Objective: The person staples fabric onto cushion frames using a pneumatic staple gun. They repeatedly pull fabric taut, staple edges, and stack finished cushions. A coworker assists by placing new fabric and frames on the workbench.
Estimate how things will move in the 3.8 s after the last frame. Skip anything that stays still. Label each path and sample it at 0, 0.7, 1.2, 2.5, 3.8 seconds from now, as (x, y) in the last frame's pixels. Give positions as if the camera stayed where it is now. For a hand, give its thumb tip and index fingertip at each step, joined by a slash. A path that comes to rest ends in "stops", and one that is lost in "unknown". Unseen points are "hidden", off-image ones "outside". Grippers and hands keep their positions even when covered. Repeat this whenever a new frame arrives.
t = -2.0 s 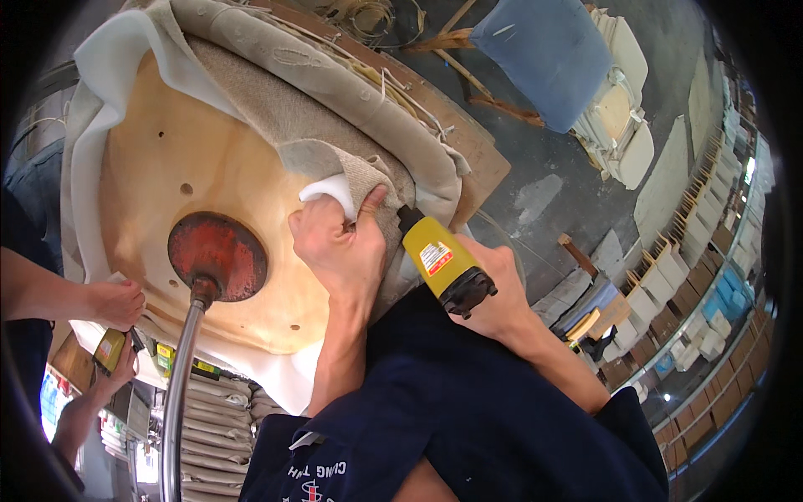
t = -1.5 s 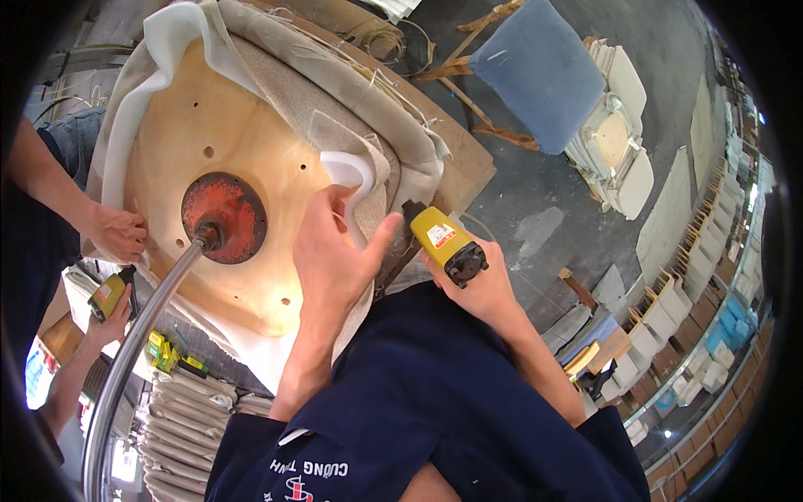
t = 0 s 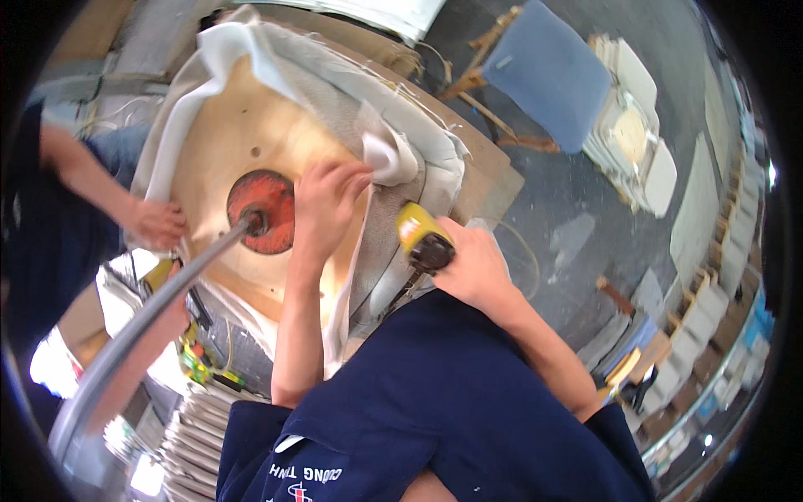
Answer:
yellow pneumatic staple gun: (425, 238) (437, 233) (452, 199) (453, 200) (442, 176)
beige seat cushion with plywood base: (270, 195) (273, 231) (258, 276) (275, 242) (293, 238)
left hand: (360, 188)/(361, 177) (312, 357)/(326, 350) (349, 358)/(340, 358) (354, 325)/(333, 314) (389, 324)/(371, 321)
right hand: (428, 260)/(431, 237) (436, 250)/(436, 228) (446, 219)/(458, 206) (449, 215)/(456, 199) (441, 195)/(446, 176)

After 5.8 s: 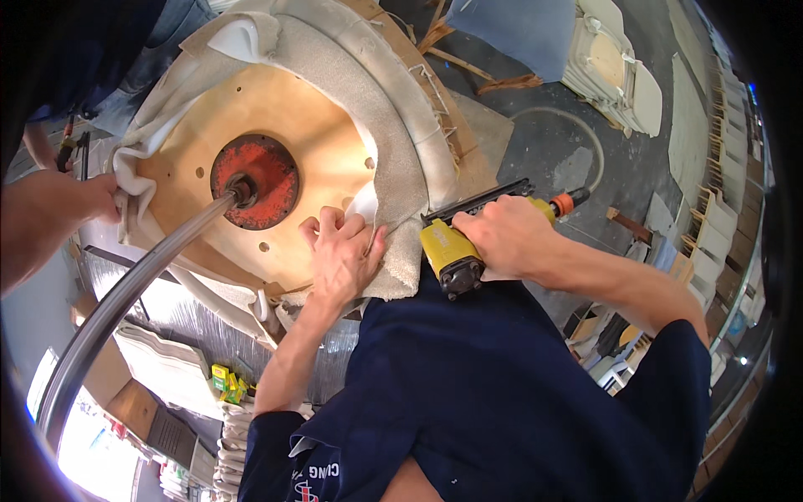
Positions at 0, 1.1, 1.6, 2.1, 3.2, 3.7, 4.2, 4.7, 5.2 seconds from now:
yellow pneumatic staple gun: (462, 248) (417, 178) (384, 145) (266, 11) (305, 29) (338, 53) (376, 241) (440, 160) (487, 207)
beige seat cushion with plywood base: (263, 169) (265, 191) (263, 181) (260, 189) (260, 196) (260, 200) (268, 197) stops
strip of staples: (244, 372) (244, 372) (244, 372) (244, 372) (244, 372) (244, 372) (244, 372) (244, 372) (227, 378)
left hand: (383, 235)/(368, 241) (397, 227)/(394, 237) (393, 217)/(392, 229) (388, 85)/(350, 63) (339, 97)/(299, 81) (344, 127)/(307, 104) (395, 229)/(368, 219) (261, 355)/(249, 363) (245, 370)/(242, 374)
right hand: (472, 257)/(469, 229) (435, 172)/(420, 158) (404, 159)/(393, 132) (288, 21)/(298, 9) (326, 53)/(338, 37) (358, 85)/(341, 57) (383, 278)/(357, 255) (454, 193)/(435, 154) (463, 218)/(462, 201)

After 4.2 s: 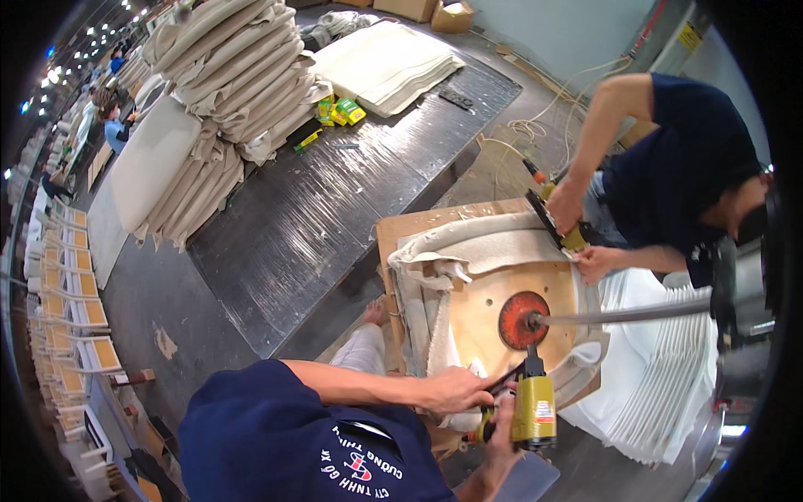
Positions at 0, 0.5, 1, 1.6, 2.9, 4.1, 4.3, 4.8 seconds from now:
yellow pneumatic staple gun: (527, 409) (475, 425) (461, 450) outside (571, 402) (521, 412) (506, 414) (485, 418)
strip of staples: hidden (354, 149) (385, 152) (501, 456) hidden hidden hidden hidden
left hand: (482, 401)/(486, 385) (348, 169)/(349, 152) (374, 166)/(372, 160) (491, 451)/(493, 454) (519, 423)/(545, 411) (503, 386)/(531, 381) (503, 385)/(532, 380) (457, 357)/(471, 353)
right hand: (503, 403)/(511, 392) (451, 428)/(474, 422) (454, 434)/(457, 434) (461, 490)/(478, 471) (560, 407)/(571, 406) (507, 417)/(515, 416) (490, 419)/(501, 423) (473, 425)/(480, 433)

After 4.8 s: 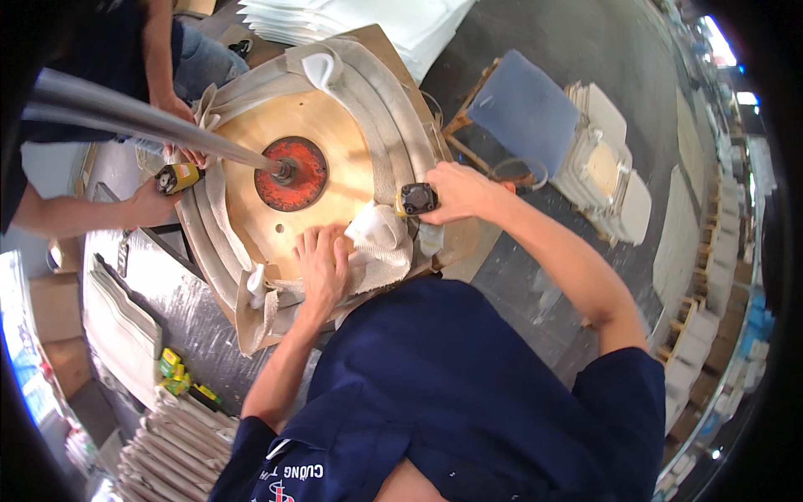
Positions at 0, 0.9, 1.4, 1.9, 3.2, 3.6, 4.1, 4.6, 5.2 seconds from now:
yellow pneumatic staple gun: (419, 200) (437, 265) (413, 240) (427, 253) (430, 199) (419, 193) (446, 215) (428, 182) (428, 168)
left hand: (347, 249)/(341, 229) (376, 198)/(375, 221) (377, 178)/(379, 195) (394, 200)/(390, 200) (411, 173)/(386, 171) (412, 167)/(391, 163) (401, 163)/(384, 150) (380, 243)/(362, 193) (403, 239)/(411, 205)
right hand: (428, 218)/(440, 200) (425, 278)/(435, 255) (408, 257)/(423, 238) (417, 269)/(427, 249) (418, 218)/(425, 227) (408, 214)/(412, 234) (427, 223)/(434, 223) (418, 201)/(433, 209) (419, 188)/(431, 194)

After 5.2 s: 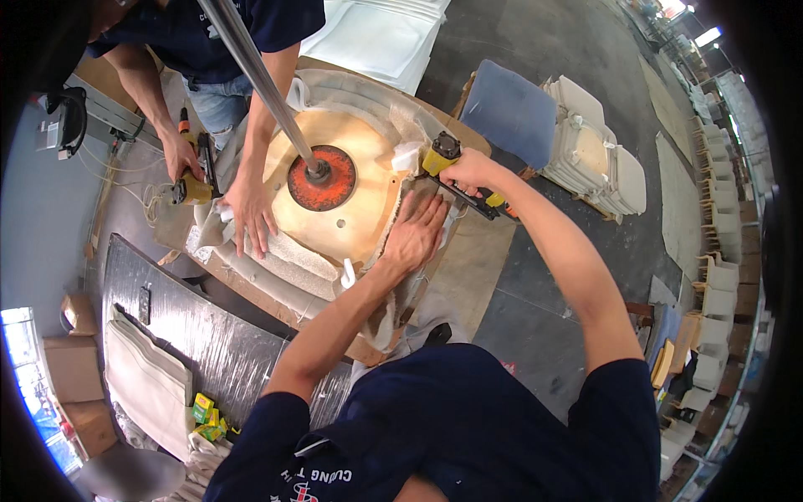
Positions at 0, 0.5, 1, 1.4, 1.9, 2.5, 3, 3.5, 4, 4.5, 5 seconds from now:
yellow pneumatic staple gun: (448, 161) (446, 170) (437, 183) (439, 192) (432, 212) (423, 238) (427, 256) (412, 260) (415, 282) (403, 285) (523, 265)
beige seat cushion with plywood base: (326, 191) (332, 198) (330, 194) (334, 204) (338, 196) (342, 199) (339, 200) (339, 200) (338, 200) (339, 201) (328, 196)
left hand: (438, 230)/(440, 196) (438, 236)/(429, 198) (427, 243)/(417, 207) (420, 268)/(414, 230) (416, 271)/(407, 234) (407, 295)/(398, 259) (406, 310)/(403, 275) (400, 314)/(395, 281) (393, 338)/(394, 303) (389, 351)/(391, 317) (401, 316)/(392, 299)
right hand: (444, 180)/(455, 184) (442, 191)/(458, 193) (434, 206)/(451, 207) (437, 214)/(450, 214) (427, 235)/(441, 233) (422, 258)/(435, 250) (426, 273)/(436, 266) (415, 279)/(431, 274) (421, 299)/(427, 290) (414, 296)/(424, 287) (513, 276)/(522, 266)

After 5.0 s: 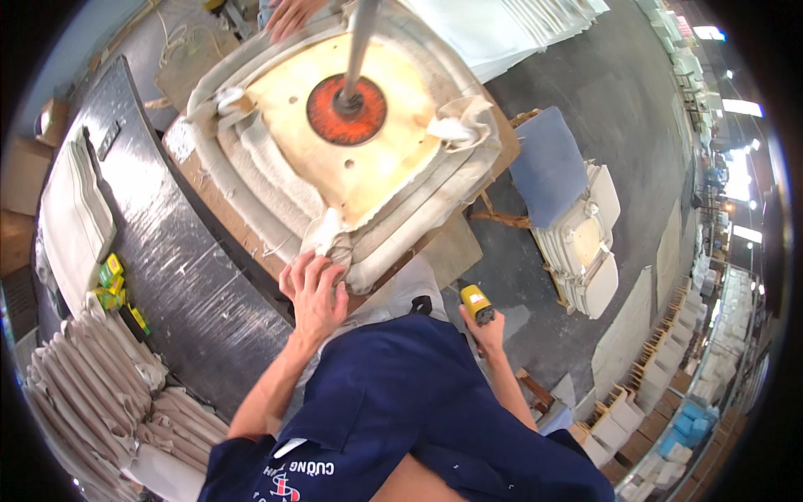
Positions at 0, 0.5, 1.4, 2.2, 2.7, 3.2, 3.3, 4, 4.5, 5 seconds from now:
yellow pneumatic staple gun: (477, 305) (555, 183) (559, 171) (559, 171) hidden hidden hidden hidden hidden hidden
beige seat cushion with plywood base: (341, 132) (341, 132) (332, 130) (363, 177) (268, 416) (280, 369) (280, 372) (271, 384) (280, 368) (291, 347)
left hand: (341, 287)/(342, 268) (396, 255)/(383, 220) (347, 234)/(304, 240) (344, 347)/(329, 327) (270, 498)/(266, 489) (312, 378)/(294, 391) (295, 389)/(279, 401) (263, 415)/(262, 417) (265, 422)/(269, 417) (364, 408)/(364, 393)
right hand: (462, 308)/(473, 303) (546, 184)/(554, 183) (508, 223)/(506, 223) (469, 192)/(469, 167) (244, 335)/(243, 305) (286, 331)/(253, 323) (267, 340)/(237, 336) (254, 410)/(248, 408) (199, 334)/(204, 324) (288, 267)/(296, 268)

